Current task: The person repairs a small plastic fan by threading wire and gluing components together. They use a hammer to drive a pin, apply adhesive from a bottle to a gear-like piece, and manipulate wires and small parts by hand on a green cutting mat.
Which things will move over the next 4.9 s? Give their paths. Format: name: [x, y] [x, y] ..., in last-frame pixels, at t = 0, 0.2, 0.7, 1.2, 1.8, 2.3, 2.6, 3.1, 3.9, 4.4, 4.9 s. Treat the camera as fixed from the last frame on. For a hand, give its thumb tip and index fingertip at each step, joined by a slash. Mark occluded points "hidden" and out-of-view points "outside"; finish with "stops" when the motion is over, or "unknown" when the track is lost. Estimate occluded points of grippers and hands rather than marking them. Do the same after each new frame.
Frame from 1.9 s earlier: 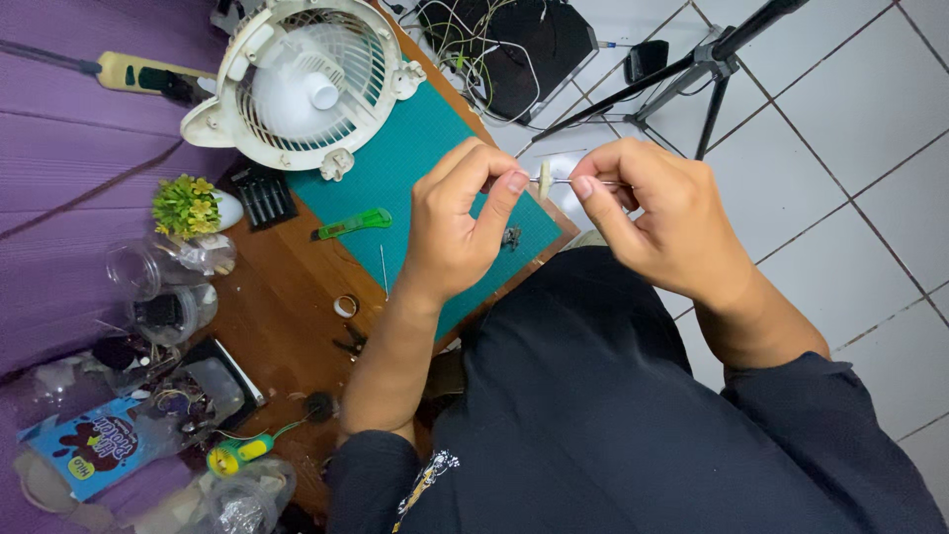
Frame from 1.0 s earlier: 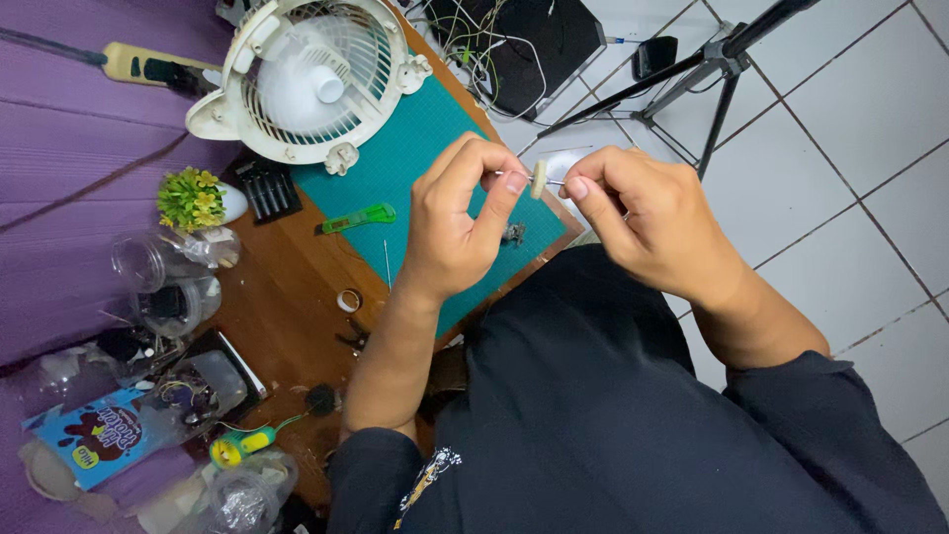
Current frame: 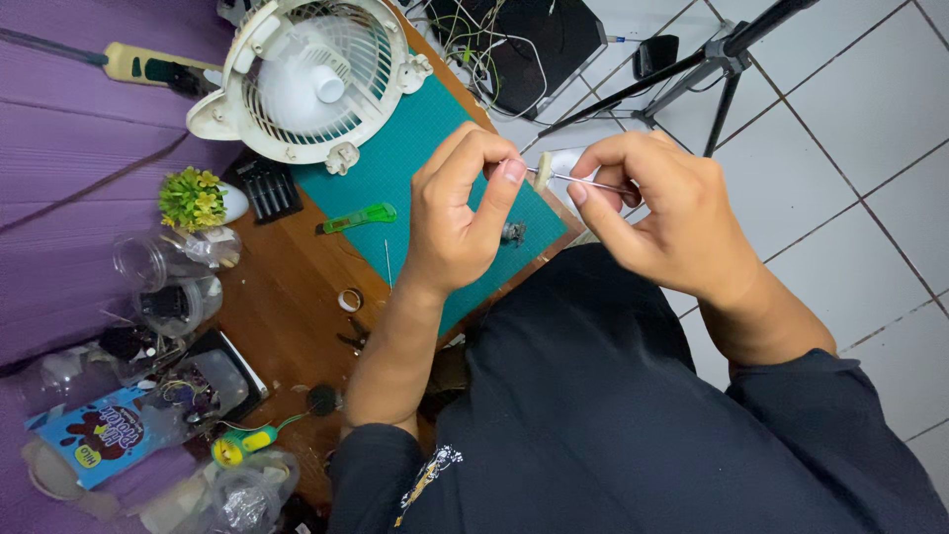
left hand: [521, 160]/[512, 168] [531, 169]/[516, 175] [542, 198]/[541, 157] [536, 196]/[534, 159] [541, 203]/[540, 158] [538, 199]/[539, 153] [535, 199]/[535, 158] [534, 198]/[535, 170] [534, 201]/[531, 169] stops
right hand: [579, 186]/[585, 172] [584, 175]/[589, 168] [582, 173]/[583, 187] [558, 200]/[574, 176] [579, 173]/[578, 190] [571, 182]/[578, 174] [567, 182]/[570, 181] [562, 197]/[562, 195] [565, 199]/[567, 190] [557, 194]/[568, 187] [561, 198]/[561, 203]

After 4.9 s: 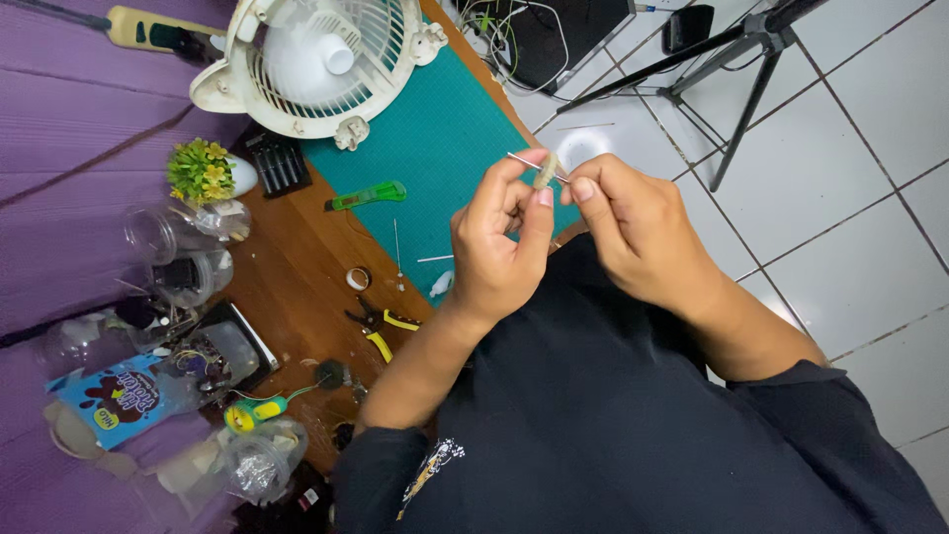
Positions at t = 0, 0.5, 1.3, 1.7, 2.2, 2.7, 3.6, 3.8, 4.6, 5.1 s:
cream plastic gear on a metal shaft: [546, 171] [549, 168] [546, 170] [574, 170] [595, 163] [594, 162] [588, 157] [585, 156] [588, 156] [596, 152]
left hand: [545, 190]/[541, 152] [549, 193]/[541, 151] [546, 195]/[535, 151] [540, 157]/[542, 157] [559, 151]/[554, 161] [563, 147]/[556, 153] [561, 145]/[554, 152] stops
right hand: [578, 186]/[577, 192] [579, 172]/[584, 171] [575, 181]/[585, 172] [608, 173]/[611, 172] [641, 172]/[655, 158] [641, 165]/[653, 156] [637, 165]/[640, 161] [633, 169]/[639, 161] [637, 164]/[640, 160] [647, 158]/[647, 154]

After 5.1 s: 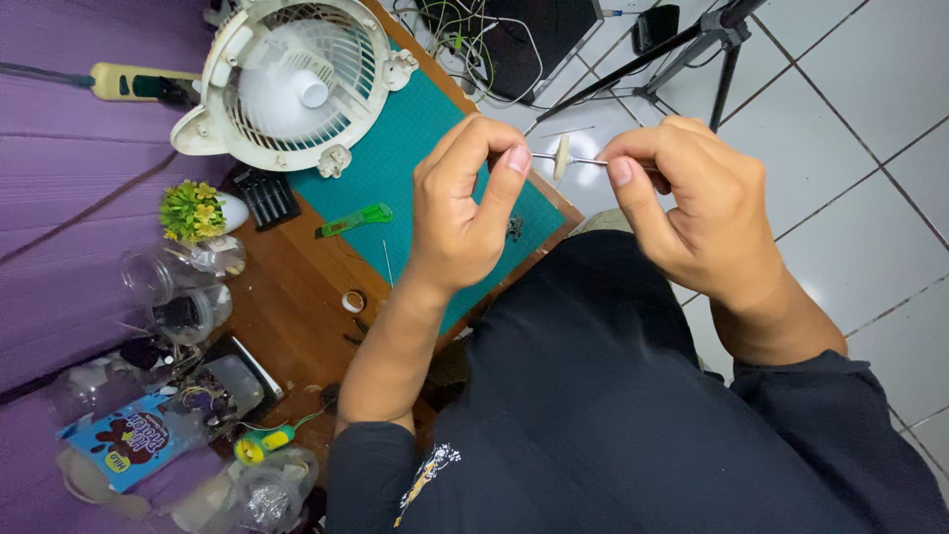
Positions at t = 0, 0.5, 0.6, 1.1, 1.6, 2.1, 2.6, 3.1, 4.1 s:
cream plastic gear on a metal shaft: [562, 157] [564, 160] [563, 160] [576, 138] [570, 158] [554, 147] [542, 156] stops
left hand: [523, 149]/[521, 158] [527, 151]/[521, 162] [532, 157]/[528, 157] [558, 181]/[559, 172] [555, 175]/[546, 109] [547, 174]/[524, 99] [535, 175]/[517, 103] [536, 178]/[513, 112] [532, 182]/[526, 134]
right hand: [613, 158]/[612, 155] [591, 165]/[599, 155] [595, 164]/[602, 154] [611, 146]/[612, 149] [598, 170]/[590, 182] [583, 153]/[586, 152] [566, 174]/[569, 164] [569, 158]/[563, 183] [563, 164]/[553, 192]

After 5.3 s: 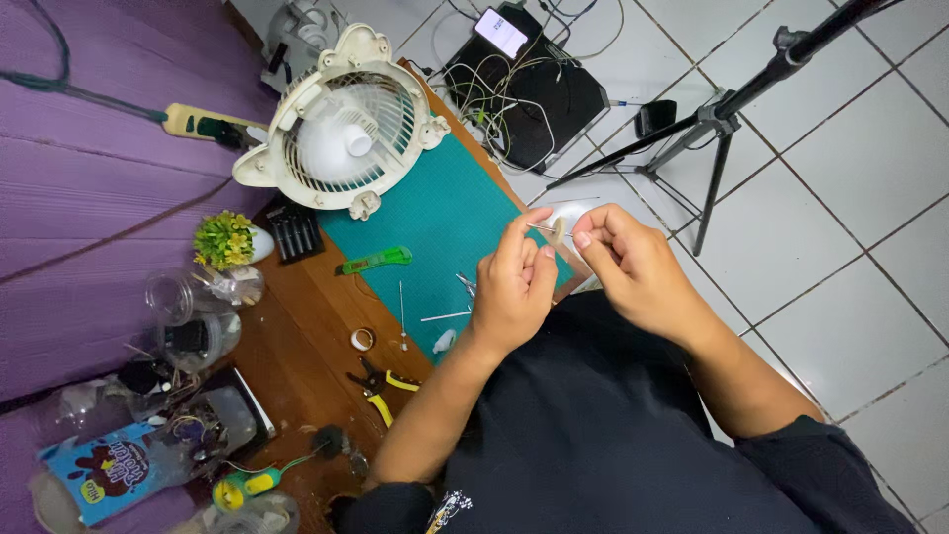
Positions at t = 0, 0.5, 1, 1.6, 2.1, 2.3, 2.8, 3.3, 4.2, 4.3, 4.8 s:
cream plastic gear on a metal shaft: [558, 231] [553, 229] [551, 230] [557, 225] [557, 226] [557, 224] [553, 226] [568, 226] [630, 240] [643, 243] [660, 247]
left hand: [546, 247]/[549, 209] [550, 248]/[544, 216] [549, 244]/[545, 221] [548, 247]/[546, 217] [547, 246]/[548, 218] [548, 246]/[548, 218] [547, 246]/[547, 214] [555, 250]/[551, 208] [622, 226]/[610, 229] [635, 226]/[618, 225] [652, 230]/[638, 228]
right hand: [580, 237]/[580, 237] [579, 232]/[578, 253] [567, 248]/[575, 242] [579, 235]/[580, 237] [572, 244]/[577, 238] [573, 239]/[578, 231] [574, 236]/[576, 242] [591, 232]/[587, 250] [658, 263]/[658, 257] [676, 263]/[672, 258] [694, 262]/[691, 254]

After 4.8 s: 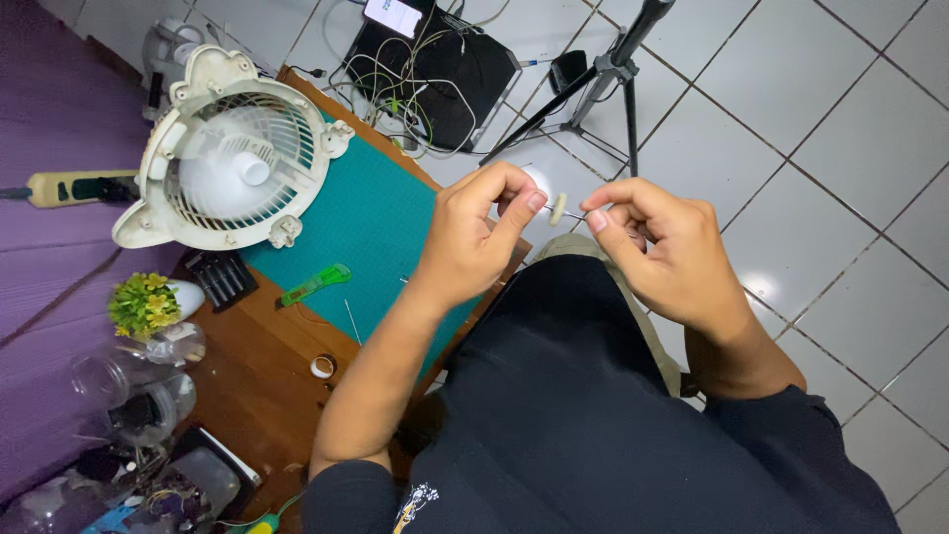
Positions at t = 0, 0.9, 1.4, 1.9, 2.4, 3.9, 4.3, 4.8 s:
cream plastic gear on a metal shaft: [558, 209] [564, 202] [554, 203] [555, 187] [550, 190] [544, 188] [539, 194] [540, 195]
left hand: [542, 196]/[531, 196] [544, 191]/[532, 202] [542, 189]/[524, 200] [546, 222]/[537, 210] [541, 225]/[532, 187] [533, 226]/[527, 196] stops
right hand: [594, 215]/[592, 207] [598, 216]/[601, 205] [588, 220]/[587, 202] [586, 205]/[588, 194] [585, 203]/[580, 212] [563, 193]/[569, 192] [561, 196]/[565, 208] [560, 212]/[569, 198]

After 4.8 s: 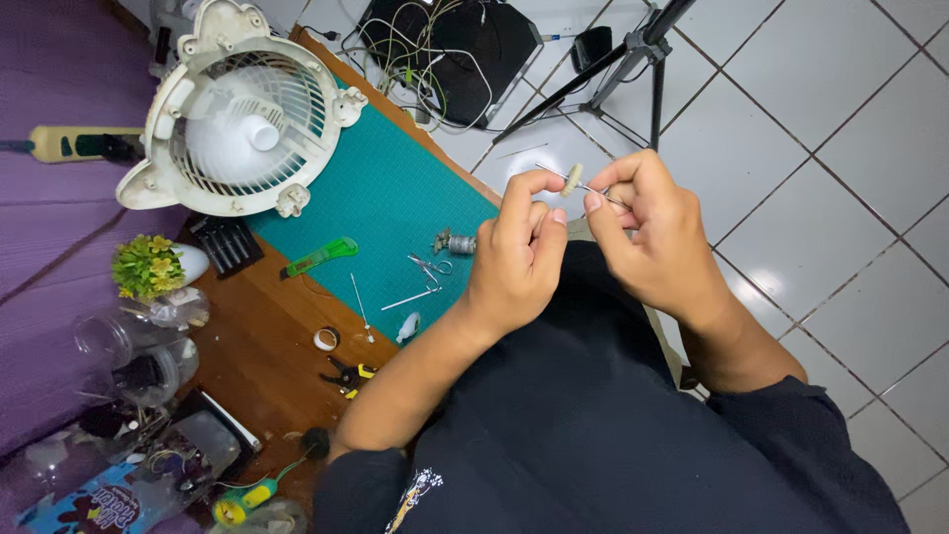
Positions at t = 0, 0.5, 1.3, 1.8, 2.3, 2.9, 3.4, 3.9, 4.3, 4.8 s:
cream plastic gear on a metal shaft: [572, 181] [566, 183] [570, 185] [566, 187] [562, 178] [569, 167] [567, 176] [559, 195] [570, 213] [568, 213]
left hand: [559, 211]/[557, 182] [559, 207]/[542, 191] [557, 207]/[548, 189] [554, 213]/[550, 196] [554, 214]/[547, 188] [553, 220]/[539, 185] [541, 218]/[522, 199] [542, 223]/[531, 159] [543, 240]/[529, 186] [533, 238]/[523, 183]
right hand: [591, 201]/[601, 187] [588, 192]/[598, 189] [594, 200]/[592, 203] [582, 199]/[597, 183] [582, 192]/[589, 187] [589, 179]/[594, 183] [591, 187]/[594, 199] [590, 188]/[590, 231] [597, 199]/[595, 237] [599, 201]/[597, 237]

